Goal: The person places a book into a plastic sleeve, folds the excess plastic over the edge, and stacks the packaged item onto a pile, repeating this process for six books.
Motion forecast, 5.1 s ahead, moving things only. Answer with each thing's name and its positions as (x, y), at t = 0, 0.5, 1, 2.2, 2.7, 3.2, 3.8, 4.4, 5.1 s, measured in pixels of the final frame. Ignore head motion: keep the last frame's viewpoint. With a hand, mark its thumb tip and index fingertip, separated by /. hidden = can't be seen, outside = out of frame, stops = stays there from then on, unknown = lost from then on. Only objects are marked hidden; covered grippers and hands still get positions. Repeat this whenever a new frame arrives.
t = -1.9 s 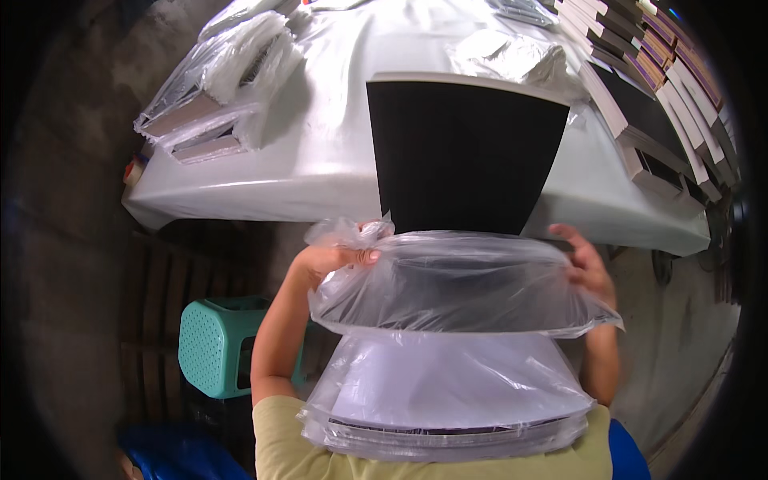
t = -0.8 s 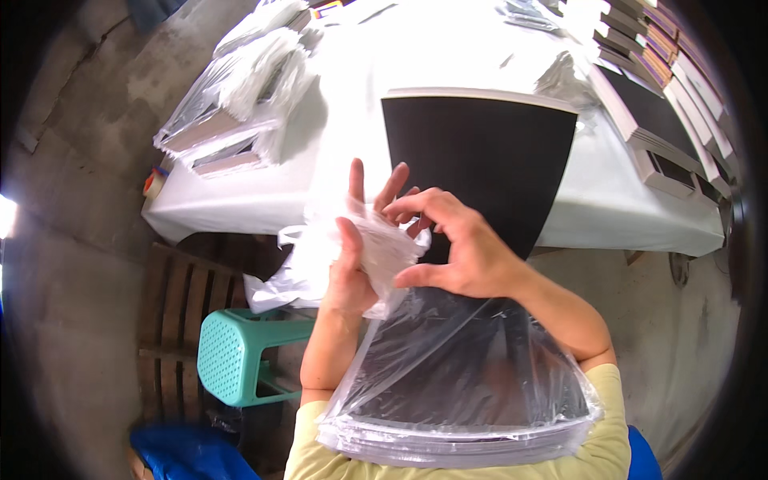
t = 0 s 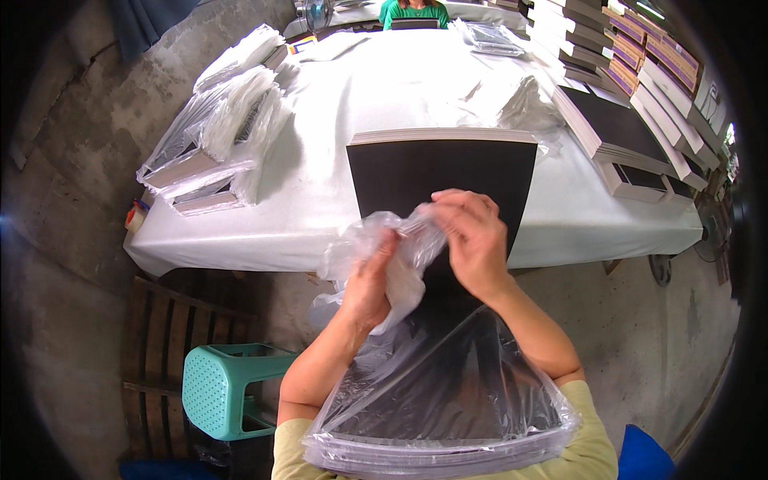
black and white board: (438, 182) (438, 182) (438, 182) (438, 182) (438, 182) (438, 182) (453, 234) (451, 321) (443, 373)
clear plastic sleeve: (406, 246) (435, 276) (443, 254) (450, 322) (530, 278) (434, 261) (465, 218) (450, 313) (446, 373)
small bunch of plastic sleeves: (354, 270) (257, 284) (344, 254) hidden hidden (273, 260) (344, 265) (328, 295) (360, 302)
left hand: (385, 233)/(400, 229) (182, 251)/(196, 256) (412, 209)/(417, 201) (359, 246)/(364, 243) (396, 255)/(394, 251) (347, 262)/(334, 252) (325, 220)/(326, 192) (389, 311)/(393, 293) (380, 323)/(376, 298)
right hand: (443, 218)/(435, 212) (549, 199)/(552, 186) (507, 197)/(499, 211) (520, 357)/(487, 340) (578, 224)/(559, 209) (526, 271)/(519, 209) (540, 204)/(556, 168) (549, 298)/(537, 267) (494, 312)/(501, 288)

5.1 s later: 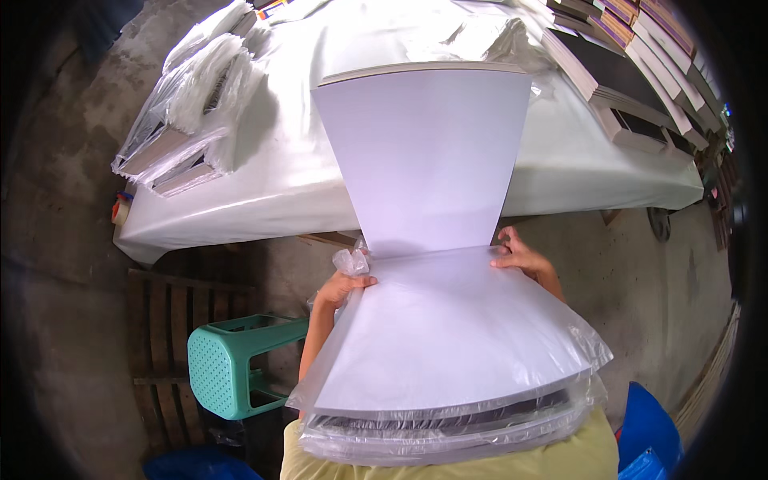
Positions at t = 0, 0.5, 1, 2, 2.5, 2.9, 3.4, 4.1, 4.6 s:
clear plastic sleeve: hidden hidden (398, 183) (414, 213) (424, 200) (444, 202) (408, 207) (459, 237) (416, 113)
small bunch of plastic sleeves: (350, 260) (304, 262) (342, 223) (322, 220) (357, 206) (352, 224) (286, 173) (330, 248) (307, 207)
left hand: (374, 281)/(367, 254) (250, 201)/(301, 175) (338, 171)/(364, 126) (357, 167)/(335, 121) (419, 157)/(411, 154) (428, 198)/(427, 195) (274, 176)/(305, 151) (353, 242)/(363, 211) (318, 135)/(299, 96)
right hand: (493, 262)/(499, 236) (497, 238)/(498, 212) (404, 183)/(412, 178) (461, 141)/(462, 121) (444, 149)/(448, 152) (478, 134)/(452, 139) (611, 253)/(577, 252) (617, 245)/(580, 202) (537, 123)/(530, 72)

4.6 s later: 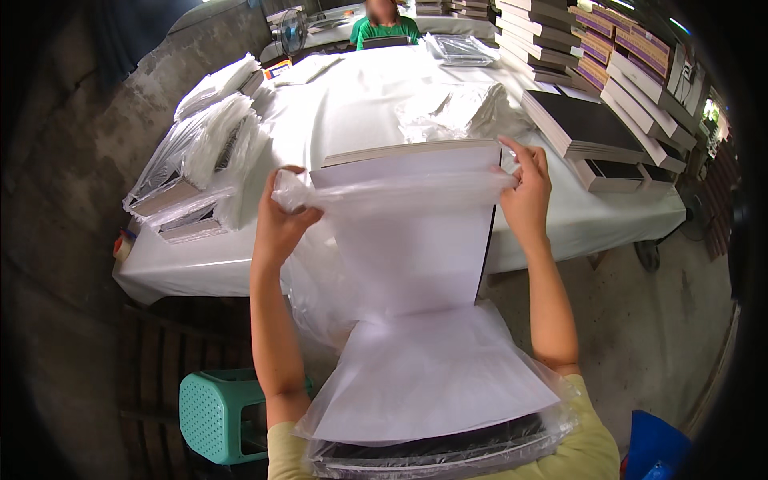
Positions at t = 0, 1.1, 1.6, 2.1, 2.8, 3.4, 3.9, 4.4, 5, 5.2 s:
black and white board: (408, 234) (435, 391) (432, 383) stops
clear plastic sleeve: (402, 192) (437, 391) (433, 383) stops
clear plastic sleeve: hidden hidden hidden (394, 254) (404, 280) (425, 310) (372, 296) (452, 307) (428, 252) (404, 189)
small bunch of plastic sleeves: (310, 270) (330, 316) (338, 289) (349, 287) (361, 275) (273, 317) (301, 274) (353, 334) (329, 305) (328, 275)
left hand: (320, 208)/(304, 172) (358, 313)/(358, 312) (281, 249)/(350, 201) (365, 235)/(367, 207) (395, 240)/(401, 234) (298, 337)/(329, 340) (236, 309)/(295, 223) (306, 294)/(360, 258) (336, 295)/(340, 254) (308, 205)/(308, 171)
right hand: (510, 188)/(501, 143) (478, 303)/(477, 301) (408, 285)/(403, 241) (419, 234)/(424, 241) (428, 225)/(425, 246) (538, 175)/(536, 200) (513, 247)/(452, 264) (589, 253)/(527, 196) (527, 242)/(514, 198) (503, 186)/(500, 151)

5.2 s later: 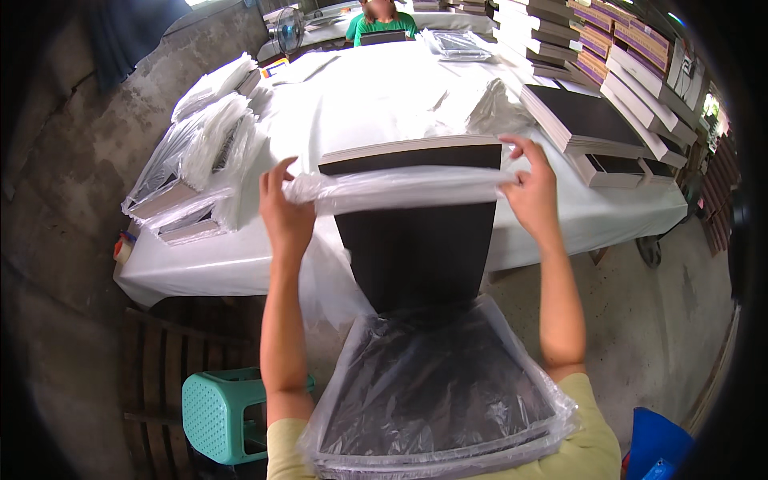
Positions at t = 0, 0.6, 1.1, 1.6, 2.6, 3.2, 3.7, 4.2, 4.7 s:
black and white board: (414, 234) (434, 305) (417, 235) (415, 229) (436, 392) stops
clear plastic sleeve: (402, 188) (426, 305) (413, 241) (413, 240) (438, 394) stops
clear plastic sleeve: hidden hidden hidden hidden hidden (406, 259) (413, 273) (440, 277) (438, 252)
small bunch of plastic sleeves: (326, 276) (269, 307) (343, 310) (348, 321) (358, 309) hidden hidden hidden hidden
left hand: (305, 205)/(304, 170) (317, 322)/(319, 307) (353, 311)/(354, 307) (355, 322)/(358, 310) (369, 315)/(348, 299) (398, 252)/(403, 231) (426, 264)/(413, 228) (392, 336)/(408, 295) (333, 272)/(371, 248)
right hand: (503, 184)/(500, 148) (558, 265)/(561, 255) (497, 291)/(494, 283) (504, 266)/(498, 279) (478, 309)/(488, 278) (424, 237)/(431, 240) (430, 233)/(435, 231) (517, 175)/(515, 198) (576, 250)/(501, 222)

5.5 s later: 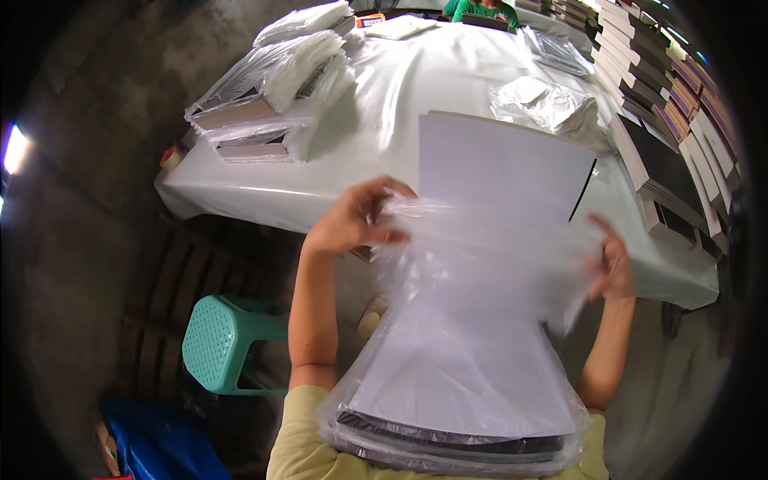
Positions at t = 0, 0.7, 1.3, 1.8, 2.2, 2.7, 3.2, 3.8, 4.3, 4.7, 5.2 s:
black and white board: (498, 192) (509, 260) (452, 373) (462, 366) stops
clear plastic sleeve: (480, 258) (509, 265) (453, 375) (462, 366) stops
large bunch of plastic sleeves: hidden hidden hidden hidden (530, 128) (521, 144) (522, 138) (584, 94) (671, 210) (530, 276) (497, 250)
left hand: (396, 245)/(408, 194) (393, 242)/(396, 237) (395, 277)/(396, 277) (415, 289)/(439, 242) (447, 312)/(479, 236) (464, 310)/(485, 240) (465, 305)/(481, 244) (468, 316)/(485, 258) (505, 295)/(504, 139) (518, 200)/(520, 204) (488, 193)/(490, 192)
right hand: (582, 271)/(582, 214) (621, 276)/(627, 248) (519, 298)/(516, 293) (593, 218)/(590, 205) (563, 176)/(562, 154) (524, 148)/(522, 129) (542, 129)/(540, 124) (635, 82)/(635, 68) (690, 150)/(677, 123) (542, 185)/(532, 169) (532, 213)/(541, 184)

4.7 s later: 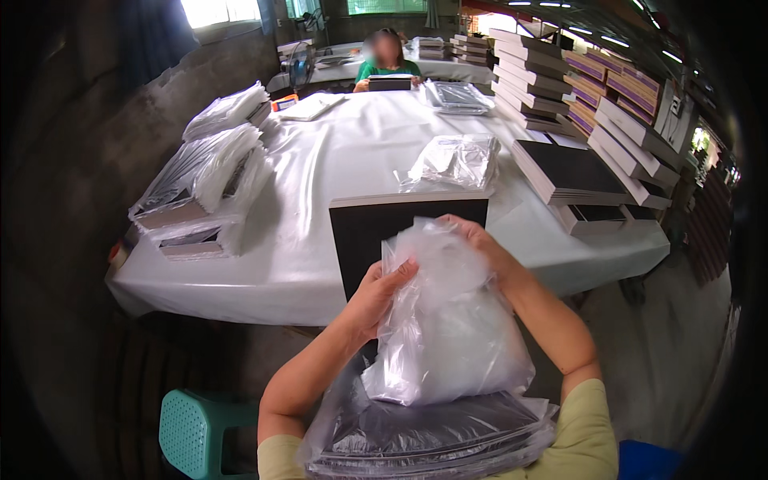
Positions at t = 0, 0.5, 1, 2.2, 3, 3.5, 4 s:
clear plastic sleeve: hidden (423, 269) (435, 246) (432, 268) (436, 310) (420, 304) (405, 319)
large bunch of plastic sleeves: (442, 318) (405, 305) (397, 314) (333, 335) (340, 295) (330, 328) (319, 316)
left hand: (415, 259)/(424, 260) (391, 259)/(396, 257) (371, 266)/(390, 246) (262, 287)/(271, 282) (422, 326)/(415, 307) (314, 321)/(328, 311) (354, 318)/(354, 297)
right hand: (438, 239)/(428, 227) (431, 266)/(434, 240) (471, 206)/(471, 202) (544, 208)/(553, 188) (446, 264)/(443, 284) (525, 227)/(517, 243) (511, 320)/(459, 336)

